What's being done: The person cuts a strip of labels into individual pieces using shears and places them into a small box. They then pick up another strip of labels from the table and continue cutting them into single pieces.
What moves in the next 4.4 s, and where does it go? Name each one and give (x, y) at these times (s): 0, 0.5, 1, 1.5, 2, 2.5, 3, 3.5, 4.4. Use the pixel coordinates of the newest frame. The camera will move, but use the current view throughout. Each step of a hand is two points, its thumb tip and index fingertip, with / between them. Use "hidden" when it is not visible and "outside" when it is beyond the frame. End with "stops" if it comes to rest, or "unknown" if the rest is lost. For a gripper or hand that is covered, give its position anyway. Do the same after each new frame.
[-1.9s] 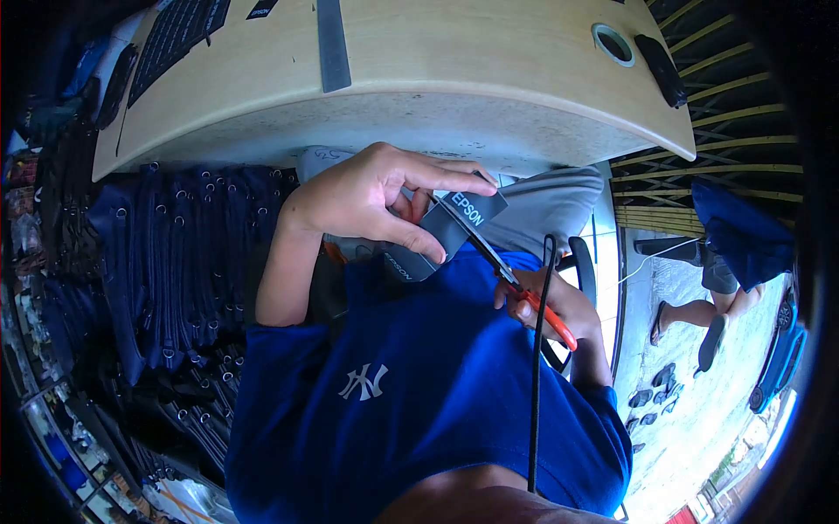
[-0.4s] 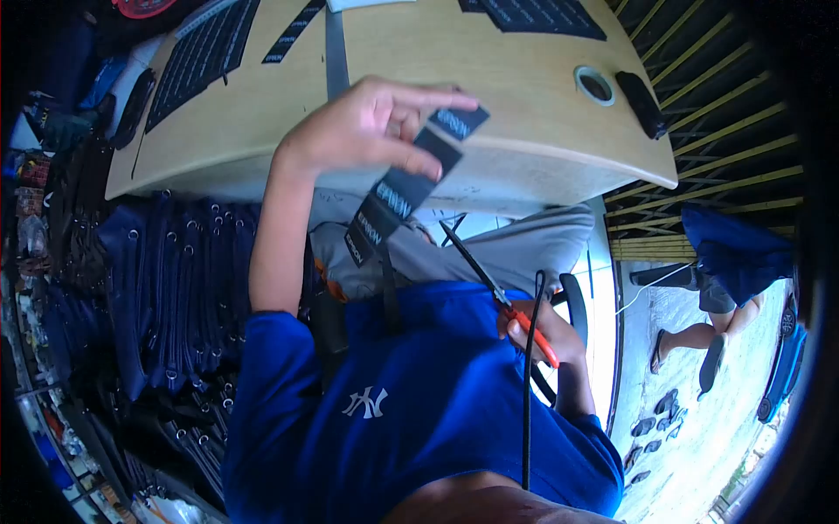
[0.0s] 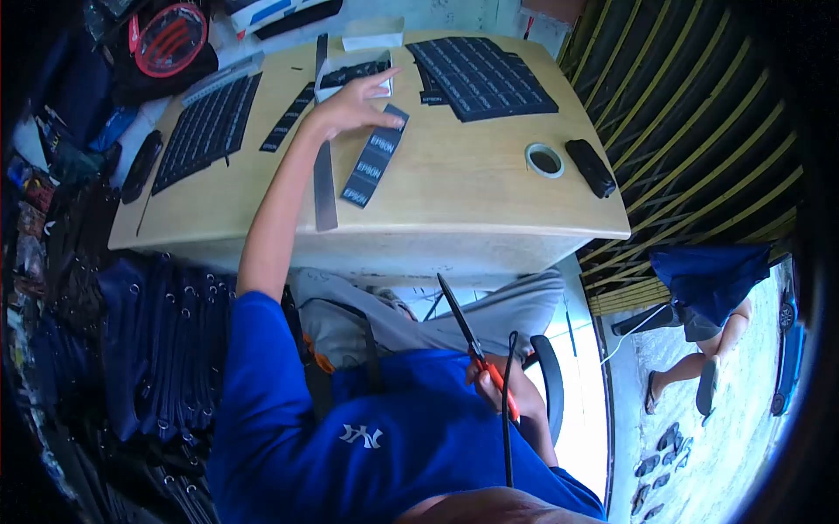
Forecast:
orange-handled shears: (478, 354) (473, 279) (467, 273) (466, 311) (467, 351) (476, 355) (475, 357) (471, 355) (474, 349)
black Epson label strip: (374, 157) (422, 279) (425, 275) (401, 305) (381, 318) (399, 326) (390, 329) (389, 330) (375, 300)
left hand: (398, 127)/(399, 74) (429, 286)/(432, 203) (424, 306)/(419, 244) (405, 324)/(416, 265) (389, 325)/(417, 268) (399, 341)/(439, 285) (397, 346)/(438, 288) (399, 344)/(438, 286) (392, 299)/(425, 232)
right hand: (474, 377)/(475, 383) (429, 315)/(437, 298) (426, 301)/(438, 298) (451, 358)/(450, 334) (479, 389)/(467, 378) (477, 390)/(474, 381) (472, 386)/(476, 379) (466, 378)/(477, 381) (468, 373)/(482, 380)

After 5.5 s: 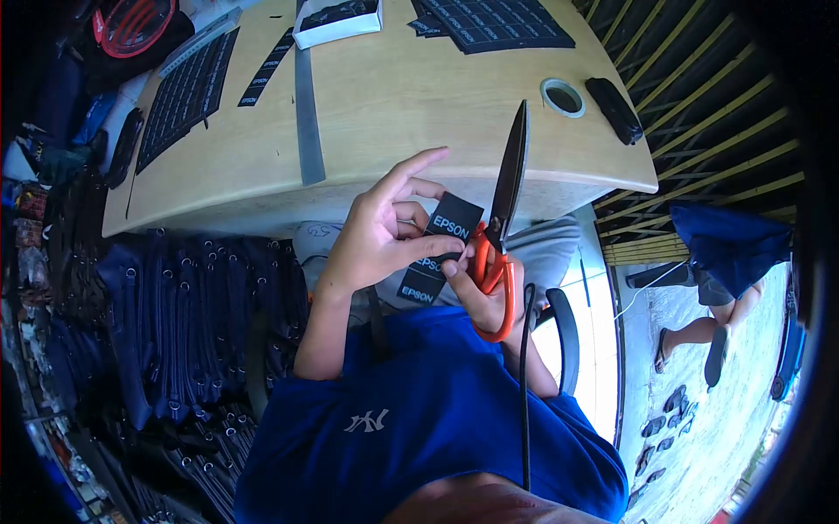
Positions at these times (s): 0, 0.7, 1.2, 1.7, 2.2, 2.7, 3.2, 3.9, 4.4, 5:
orange-handled shears: (497, 233) (478, 278) (477, 305) (469, 305) (469, 304) (472, 306) (478, 306) (491, 275) (468, 251) (475, 262)
black Epson label strip: (438, 252) (409, 245) (408, 269) (405, 274) (405, 275) (404, 277) (391, 262) (378, 124) (437, 240) (426, 238)
left hand: (459, 248)/(443, 154) (400, 270)/(420, 204) (395, 295)/(436, 232) (396, 304)/(441, 242) (394, 302)/(442, 243) (394, 301)/(442, 243) (389, 279)/(434, 213) (392, 129)/(371, 61) (447, 249)/(426, 171) (421, 261)/(425, 216)
right hand: (444, 267)/(455, 264) (483, 337)/(470, 304) (491, 357)/(482, 338) (480, 349)/(482, 340) (476, 343)/(478, 337) (470, 336)/(486, 337) (468, 335)/(495, 338) (478, 325)/(480, 309) (439, 274)/(441, 259) (457, 310)/(459, 281)

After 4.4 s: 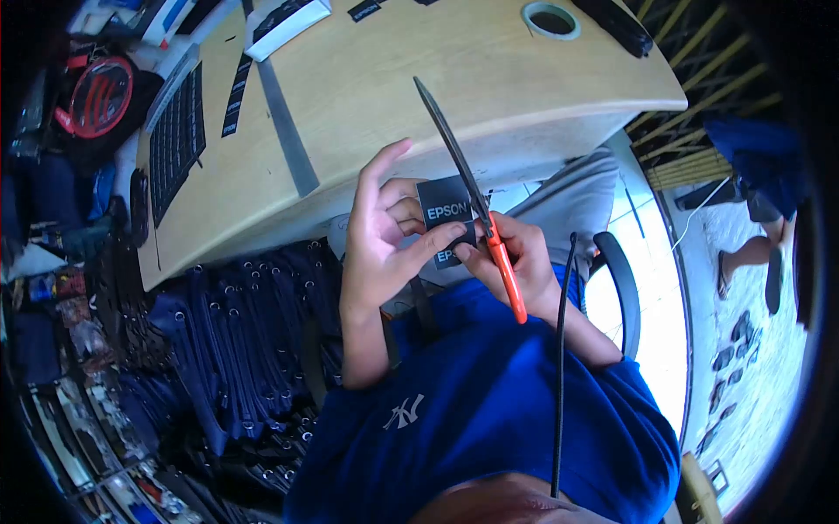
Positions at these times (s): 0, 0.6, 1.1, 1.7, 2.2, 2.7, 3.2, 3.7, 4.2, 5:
orange-handled shears: (486, 223) (497, 233) (526, 278) (520, 291) (518, 289) (517, 286) (514, 284) (530, 287) (530, 287) (525, 282)
black Epson label strip: (447, 220) (436, 220) (415, 220) (444, 255) (450, 255) (450, 255) (438, 264) (435, 259) (432, 265) (445, 265)
single black Epson label: hidden hidden hidden hidden hidden hidden (454, 223) (455, 212) (456, 210) (471, 215)
left hand: (458, 230)/(412, 148) (436, 246)/(427, 196) (413, 250)/(407, 186) (427, 282)/(448, 225) (432, 280)/(456, 228) (433, 277)/(459, 233) (426, 274)/(447, 217) (422, 263)/(443, 203) (420, 267)/(444, 203) (434, 268)/(464, 209)
right hand: (459, 256)/(459, 237) (484, 294)/(487, 255) (536, 347)/(534, 297) (532, 356)/(536, 311) (522, 346)/(537, 312) (516, 321)/(545, 313) (515, 318)/(548, 315) (527, 324)/(558, 317) (550, 341)/(544, 318) (531, 334)/(538, 308)

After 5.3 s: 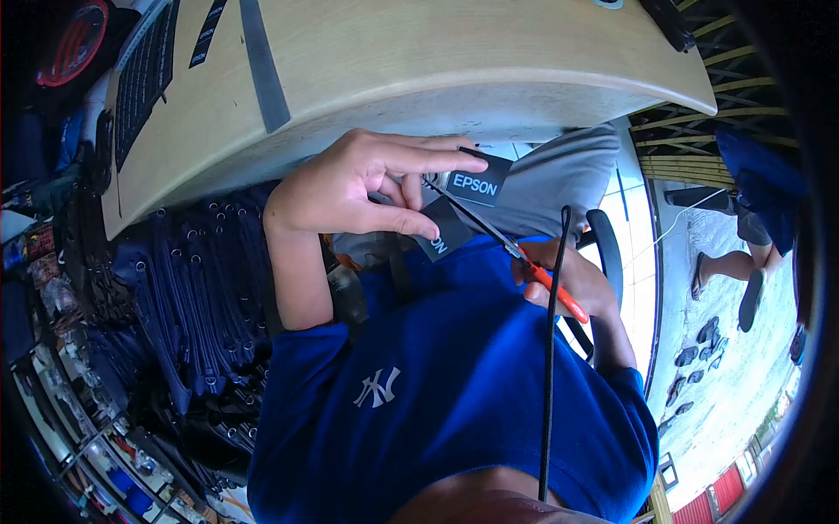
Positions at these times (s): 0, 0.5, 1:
black Epson label strip: (440, 229) (443, 225) outside
single black Epson label: (478, 177) (478, 170) outside
left hand: (424, 232)/(467, 169) (426, 228)/(469, 162) outside
right hand: (519, 302)/(534, 286) (508, 284)/(545, 279) (517, 277)/(542, 279)

